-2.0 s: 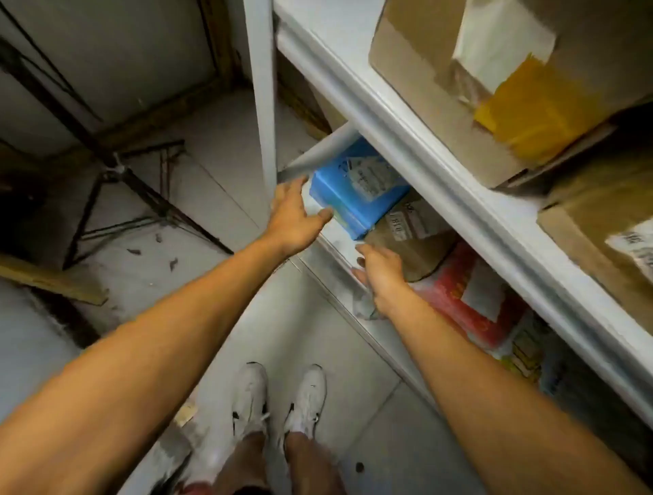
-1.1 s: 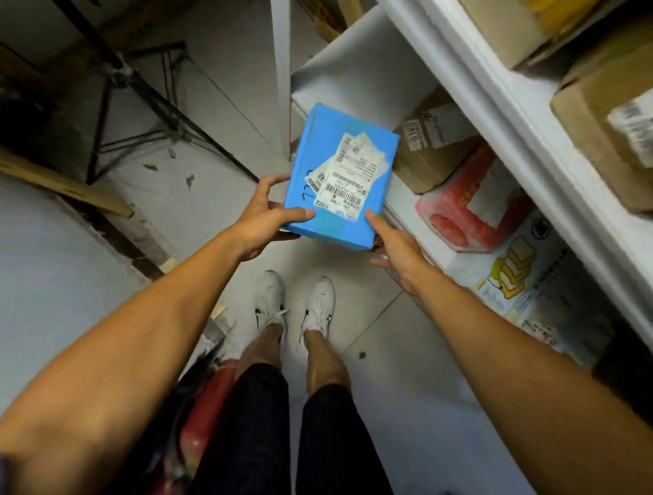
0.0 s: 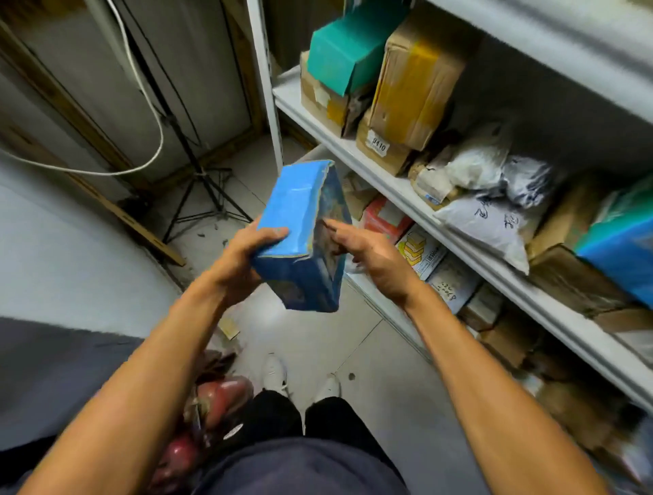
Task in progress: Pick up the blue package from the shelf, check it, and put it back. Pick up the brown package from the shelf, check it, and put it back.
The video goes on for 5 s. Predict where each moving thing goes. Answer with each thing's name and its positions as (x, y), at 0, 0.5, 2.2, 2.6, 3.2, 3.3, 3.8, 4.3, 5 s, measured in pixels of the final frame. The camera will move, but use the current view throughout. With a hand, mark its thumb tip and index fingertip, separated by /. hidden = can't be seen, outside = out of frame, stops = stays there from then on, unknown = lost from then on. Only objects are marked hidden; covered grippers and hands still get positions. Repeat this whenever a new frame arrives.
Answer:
blue box with shipping labels: (304, 235) (317, 237) (307, 166) (317, 164) (310, 164) stops
brown cardboard box labeled 0180: (357, 194) (357, 194) (357, 194) (357, 194) (341, 197) (334, 204) (316, 208) (320, 215) (271, 205)
left hand: (292, 232)/(301, 220) (281, 228)/(314, 256) (291, 176)/(295, 162) (301, 176)/(293, 171) (332, 203)/(322, 206) (323, 212)/(311, 214) (298, 226)/(284, 220) (291, 227)/(305, 216) (241, 208)/(264, 232)
right hand: (339, 230)/(322, 215) (351, 191)/(330, 228) (302, 207)/(321, 187) (332, 199)/(338, 191) (341, 174)/(363, 178) (338, 182)/(359, 186) (334, 199)/(355, 196) (368, 215)/(334, 209) (315, 187)/(308, 191)

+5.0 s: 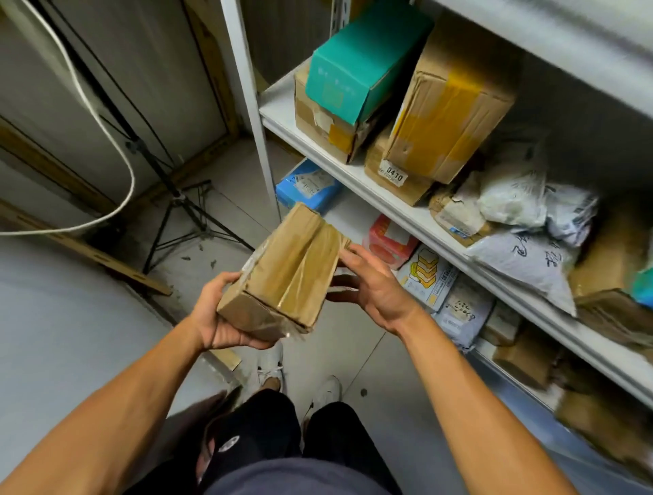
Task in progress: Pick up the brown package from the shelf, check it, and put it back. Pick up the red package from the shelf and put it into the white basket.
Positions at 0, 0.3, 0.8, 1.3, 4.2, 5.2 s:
brown cardboard box labeled 0180: (286, 274) (291, 256) (316, 232) (335, 222) (345, 213) (345, 213)
red package with white label: (393, 240) (393, 240) (393, 240) (393, 240) (412, 348) outside
left hand: (247, 276)/(276, 296) (259, 261)/(294, 304) (299, 256)/(273, 246) (332, 245)/(305, 234) (401, 274)/(422, 311) outside
right hand: (341, 254)/(329, 254) (347, 246)/(351, 233) (339, 236)/(341, 241) (335, 243)/(345, 237) (469, 357)/(422, 337) outside

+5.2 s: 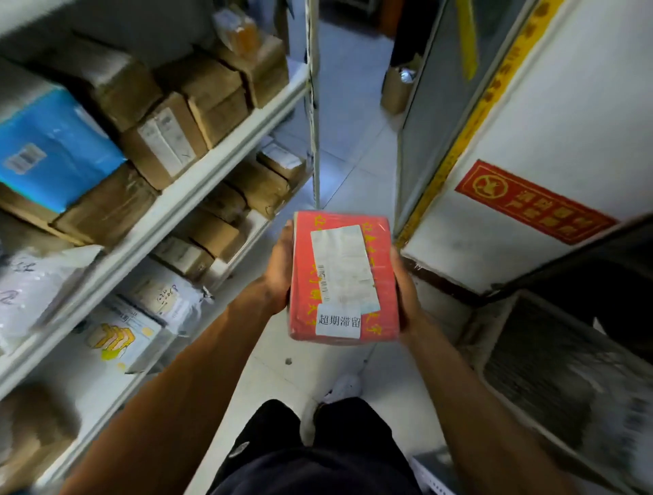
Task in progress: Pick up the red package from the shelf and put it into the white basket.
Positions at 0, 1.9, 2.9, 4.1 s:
red package with white label: (343, 277) outside (610, 392) outside
left hand: (293, 224)/(334, 237) outside (585, 375)/(578, 377) (541, 253)/(532, 254)
right hand: (380, 247)/(338, 249) outside (579, 392)/(584, 399) (576, 270)/(567, 268)

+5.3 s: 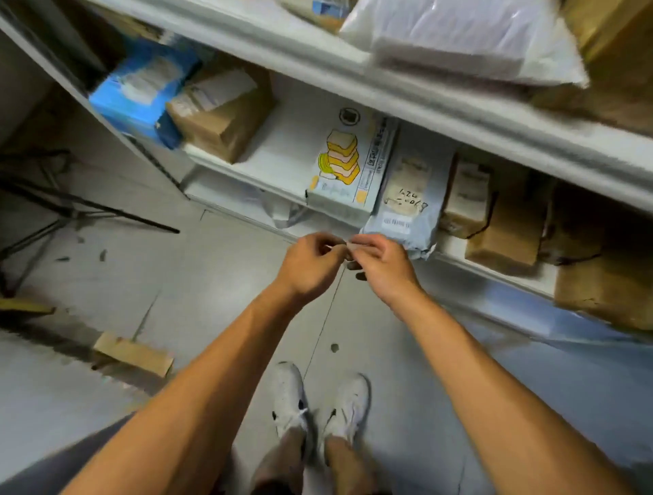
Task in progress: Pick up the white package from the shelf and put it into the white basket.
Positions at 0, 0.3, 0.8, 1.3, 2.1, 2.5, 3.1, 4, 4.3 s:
white box with toast picture: (352, 161) (345, 163) (305, 159) (318, 186) (267, 184) (281, 117) (286, 140) hidden hidden
grayish-white plastic mailer: (411, 194) (411, 194) (411, 194) (411, 194) (411, 194) (411, 194) (390, 203) (472, 400) outside
left hand: (346, 247)/(347, 250) (332, 182)/(306, 190) (286, 199)/(330, 207) (308, 253)/(258, 202) (237, 181)/(229, 183) (255, 134)/(266, 142) (377, 221)/(361, 216) (471, 384)/(455, 362) outside
right hand: (353, 249)/(349, 240) (369, 193)/(380, 181) (359, 188)/(362, 181) (351, 197)/(335, 202) (293, 198)/(320, 170) (319, 201)/(327, 182) (393, 230)/(410, 229) (483, 440)/(485, 411) outside

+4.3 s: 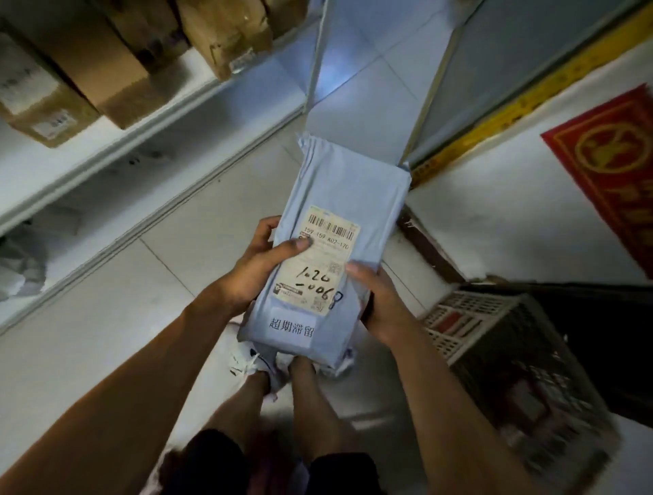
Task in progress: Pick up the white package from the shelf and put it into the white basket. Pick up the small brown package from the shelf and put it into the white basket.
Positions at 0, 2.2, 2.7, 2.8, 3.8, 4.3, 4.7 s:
grayish-white plastic mailer: (326, 253) (491, 353) (538, 374) (538, 374) hidden hidden hidden
left hand: (310, 247)/(294, 230) (484, 323)/(479, 323) (528, 369)/(525, 369) (541, 376)/(541, 378) (415, 215)/(422, 212) (149, 201)/(158, 192) (19, 68)/outside
right hand: (339, 266)/(338, 249) (491, 356)/(482, 354) (520, 383)/(511, 384) (532, 393)/(524, 391) (423, 229)/(419, 223) (209, 193)/(202, 187) (125, 151)/(111, 146)

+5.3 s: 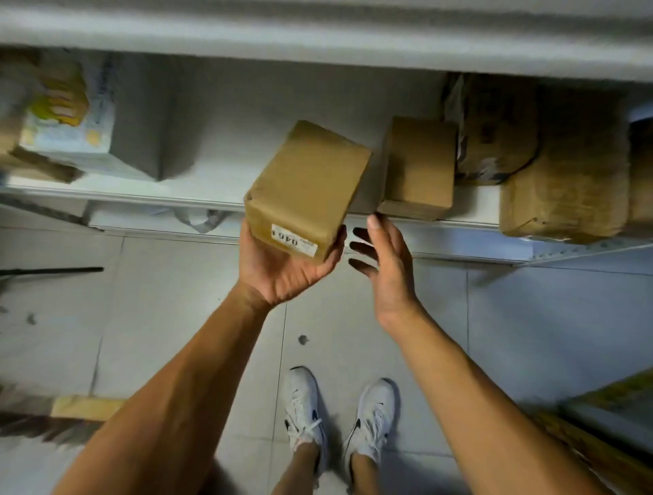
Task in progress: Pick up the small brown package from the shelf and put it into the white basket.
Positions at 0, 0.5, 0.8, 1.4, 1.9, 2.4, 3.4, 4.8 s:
small brown box with barcode label: (306, 191) (326, 238) (317, 267) (276, 277) (273, 217) (170, 146) (186, 161) hidden
small plain brown box: (418, 168) (418, 168) (418, 168) (418, 168) (418, 168) (418, 168) (374, 222) outside
left hand: (270, 195)/(337, 208) (335, 301)/(281, 208) (319, 301)/(262, 247) (267, 252)/(274, 281) (253, 232)/(239, 195) (173, 176)/(161, 186) (357, 273)/(336, 201) outside
right hand: (367, 219)/(366, 212) (360, 229)/(333, 219) (322, 340)/(325, 255) (245, 362)/(280, 286) (308, 237)/(299, 236) (196, 197)/(199, 157) (419, 244)/(380, 246) outside

